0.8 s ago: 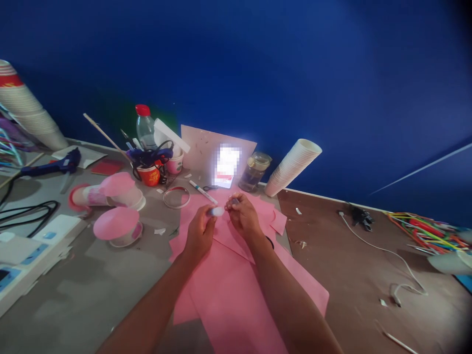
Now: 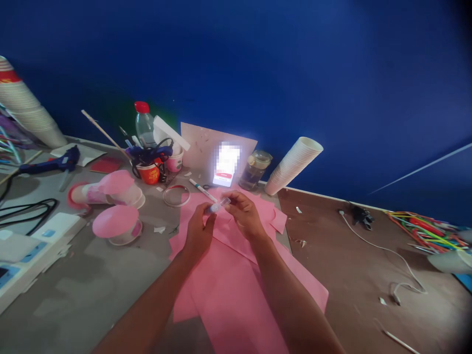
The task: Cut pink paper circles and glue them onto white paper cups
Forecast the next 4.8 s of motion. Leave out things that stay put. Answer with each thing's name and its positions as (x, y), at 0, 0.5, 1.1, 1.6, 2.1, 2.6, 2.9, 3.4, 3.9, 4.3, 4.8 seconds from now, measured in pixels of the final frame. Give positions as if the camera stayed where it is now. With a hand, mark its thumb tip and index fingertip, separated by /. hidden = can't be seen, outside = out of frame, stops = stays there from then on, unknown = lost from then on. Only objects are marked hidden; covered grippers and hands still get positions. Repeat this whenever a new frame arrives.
black-handled scissors: (259, 241) (259, 241) (259, 241) (259, 241) (259, 241) (259, 241) (259, 241) (254, 234) (262, 231) (278, 225) (280, 228)
pink paper sheet with circular cutouts: (227, 233) (227, 233) (227, 233) (227, 233) (227, 233) (227, 233) (227, 233) (227, 233) (234, 236) (244, 235) (245, 241)
left hand: (214, 213)/(213, 206) (215, 215)/(216, 207) (217, 218)/(220, 209) (216, 216)/(222, 214) (216, 215)/(216, 205) (204, 212)/(204, 205) (208, 221)/(211, 212) (210, 220)/(211, 221) (207, 214)/(212, 210) (216, 216)/(217, 212) (219, 222)/(220, 215)
right hand: (224, 206)/(224, 196) (222, 208)/(221, 199) (225, 208)/(219, 201) (219, 207)/(213, 201) (225, 201)/(225, 189) (231, 200)/(229, 192) (238, 204)/(238, 196) (253, 233)/(257, 223) (265, 232)/(261, 225) (280, 227)/(278, 219) (267, 222)/(270, 208)

